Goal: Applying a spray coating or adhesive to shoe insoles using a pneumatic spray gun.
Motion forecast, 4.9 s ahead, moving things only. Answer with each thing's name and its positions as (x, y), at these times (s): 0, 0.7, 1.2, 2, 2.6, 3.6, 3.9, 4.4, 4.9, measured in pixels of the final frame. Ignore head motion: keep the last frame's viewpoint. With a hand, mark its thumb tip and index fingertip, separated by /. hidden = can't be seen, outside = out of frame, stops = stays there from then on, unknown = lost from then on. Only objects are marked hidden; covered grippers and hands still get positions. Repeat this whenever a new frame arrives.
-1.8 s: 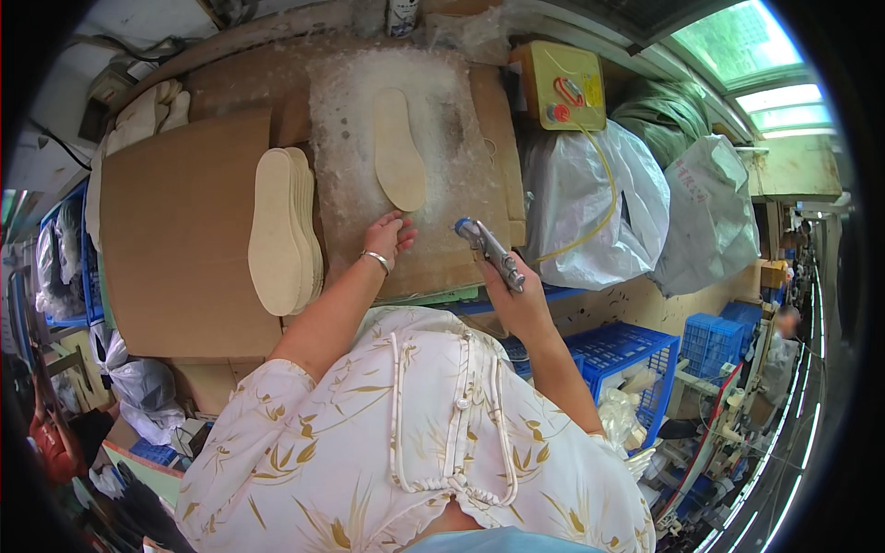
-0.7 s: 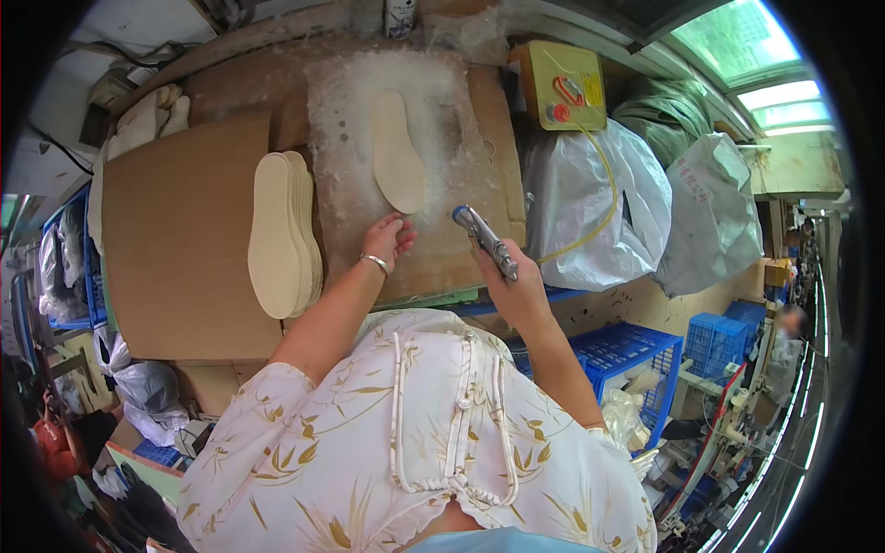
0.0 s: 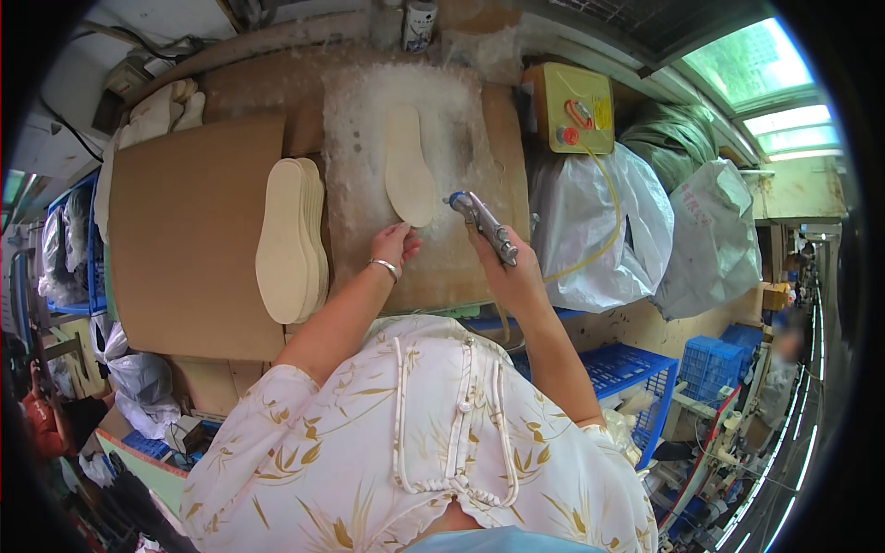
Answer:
metal spray gun: (483, 223) (516, 230) (461, 225) (451, 220) (491, 221) (573, 257) (662, 279) (559, 258) (545, 260)
cream insole: (407, 166) (286, 93) (139, 191) (131, 192) (121, 194) (116, 185) stops
cream insole: (282, 242) (282, 242) (282, 242) (282, 242) (282, 242) (289, 242) (281, 238) (390, 169) (412, 162)
left hand: (406, 226)/(407, 224) (245, 133)/(250, 124) (134, 235)/(135, 235) (121, 242)/(120, 239) (109, 236)/(108, 237) (291, 262)/(250, 232) (268, 257)/(248, 237) (369, 171)/(364, 165) (399, 178)/(392, 178)
right hand: (478, 243)/(485, 243) (519, 245)/(512, 236) (458, 237)/(457, 236) (451, 231)/(451, 233) (485, 238)/(481, 245) (571, 277)/(568, 278) (650, 295)/(645, 296) (552, 280)/(551, 283) (540, 281)/(533, 284)

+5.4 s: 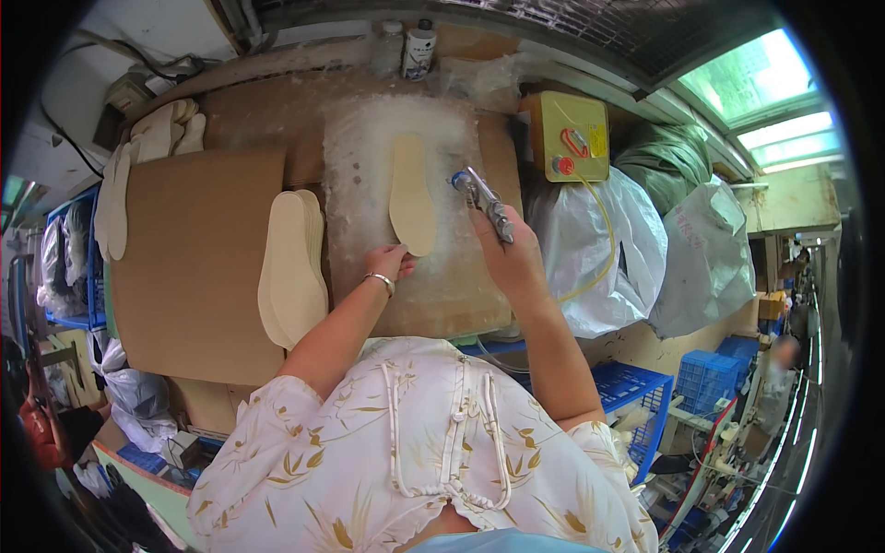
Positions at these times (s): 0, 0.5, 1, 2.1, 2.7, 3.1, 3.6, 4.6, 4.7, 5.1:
metal spray gun: (483, 199) (555, 238) (791, 281) (497, 202) (579, 300) (525, 335) (508, 283) (526, 249) (524, 242) (505, 253)
left hand: (404, 246)/(406, 249) (401, 245)/(400, 249) (401, 237)/(398, 240) (407, 247)/(409, 251) (440, 325)/(441, 299) (425, 337)/(437, 313) (434, 353)/(441, 342) (399, 321)/(397, 308) (394, 290)/(389, 281) (415, 246)/(415, 251)
right hand: (475, 219)/(484, 221) (556, 256)/(555, 247) (792, 306)/(784, 284) (492, 218)/(484, 230) (575, 312)/(568, 318) (521, 345)/(527, 334) (506, 301)/(509, 287) (513, 275)/(505, 262) (510, 260)/(503, 254) (492, 270)/(487, 271)

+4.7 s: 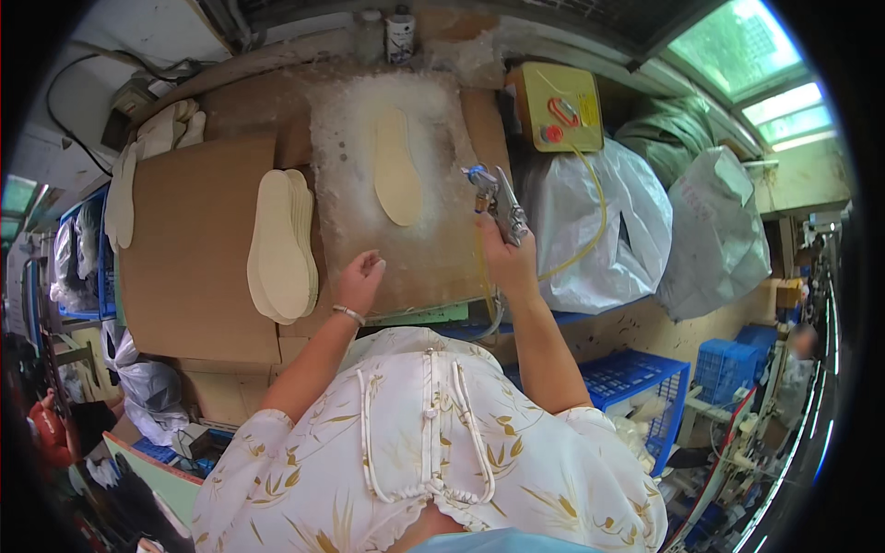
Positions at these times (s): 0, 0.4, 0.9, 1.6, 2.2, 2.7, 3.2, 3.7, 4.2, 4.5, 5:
metal spray gun: (499, 199) (480, 212) (443, 185) (449, 178) (458, 185) (452, 193) (462, 188) (456, 191) (458, 197) (458, 195) (455, 212)
left hand: (381, 263)/(377, 255) (404, 221)/(405, 227) stops
right hand: (485, 218)/(478, 213) (468, 229)/(464, 233) (435, 205)/(439, 206) (443, 193)/(449, 201) (452, 203)/(453, 206) (445, 209)/(451, 211) (454, 205)/(460, 209) (447, 204)/(456, 211) (449, 211)/(457, 217) (450, 209)/(460, 215) (449, 229)/(458, 232)

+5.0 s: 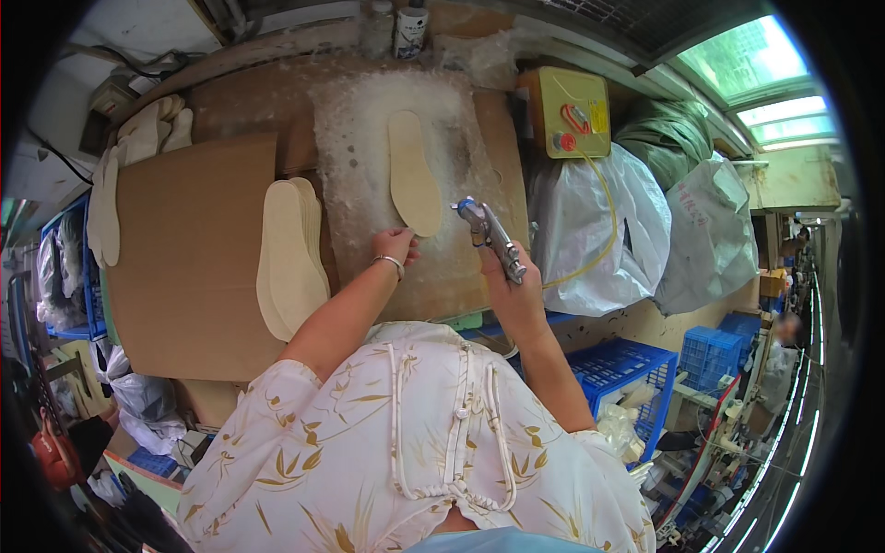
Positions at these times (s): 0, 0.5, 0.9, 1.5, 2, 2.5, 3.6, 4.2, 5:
metal spray gun: (489, 236) (496, 250) (490, 268) (501, 272) (499, 289) (515, 294) (521, 290) (538, 289) (508, 280)
cream insole: (412, 174) (412, 174) (412, 174) (412, 174) (412, 174) (412, 174) (412, 174) (412, 173) (437, 223)
left hand: (411, 230)/(411, 234) (411, 230)/(410, 233) (410, 229)/(410, 233) (408, 229)/(409, 233) (405, 233)/(407, 234) (407, 276)/(408, 273) (408, 251)/(406, 247) (412, 228)/(412, 230) (420, 266)/(420, 261)
right hand: (485, 255)/(491, 256) (493, 269)/(499, 269) (489, 286)/(494, 282) (497, 293)/(504, 287) (496, 310)/(501, 304) (508, 314)/(515, 308) (518, 312)/(525, 302) (538, 311)/(530, 308) (509, 291)/(506, 297)

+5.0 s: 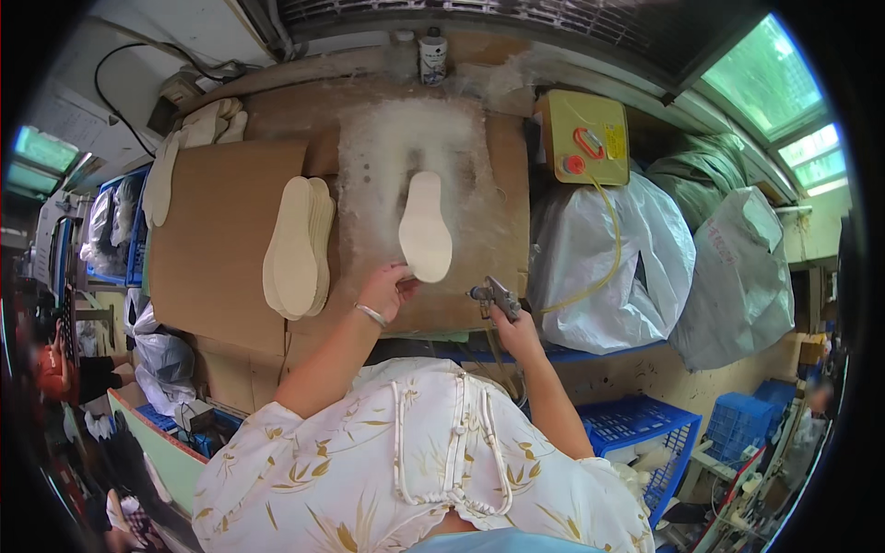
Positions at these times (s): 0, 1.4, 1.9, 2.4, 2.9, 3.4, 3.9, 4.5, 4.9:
metal spray gun: (498, 297) (466, 290) (470, 282) (490, 286) (513, 299) (526, 299) (511, 303) (540, 338) (550, 359)
cream insole: (425, 228) (178, 182) (169, 180) stops
cream insole: (295, 247) (295, 247) (295, 247) (303, 244) (375, 208) (414, 193) (411, 195) (423, 216) (429, 211)
left hand: (407, 268)/(409, 264) (168, 215)/(169, 208) (241, 235)/(236, 224) (312, 274)/(283, 255) (360, 216)/(351, 216) (401, 205)/(392, 205) (393, 217)/(389, 212) (399, 230)/(402, 214) (407, 229)/(404, 223)
right hand: (495, 307)/(495, 315) (462, 298)/(463, 306) (463, 296)/(465, 293) (479, 306)/(479, 299) (500, 319)/(496, 319) (519, 310)/(517, 302) (503, 313)/(500, 308) (532, 352)/(529, 343) (538, 377)/(534, 363)

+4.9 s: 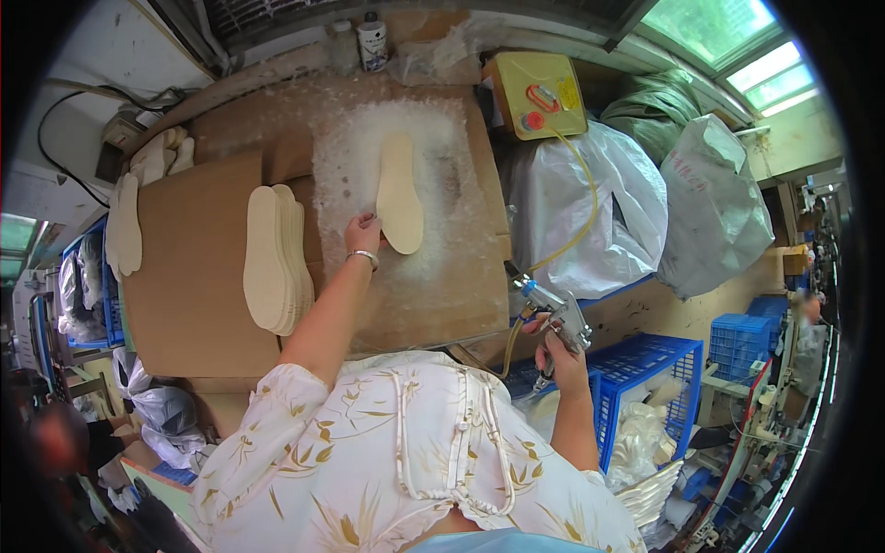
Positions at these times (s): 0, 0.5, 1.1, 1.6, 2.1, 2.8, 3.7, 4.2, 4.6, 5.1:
metal spray gun: (556, 311) (459, 236) (456, 226) (448, 229) (465, 232) (456, 243) (468, 246) (465, 261) (464, 275) (472, 282)
left hand: (380, 216)/(375, 212) (399, 243)/(400, 247) (405, 247)/(408, 250) (405, 249)/(405, 252) stops
right hand: (550, 331)/(541, 319) (455, 259)/(459, 259) (448, 245)/(456, 249) (443, 247)/(453, 250) (455, 250)/(465, 253) (449, 262)/(458, 262) (460, 269)/(469, 267) (458, 281)/(469, 279) (460, 298)/(470, 293) (467, 306)/(475, 301)

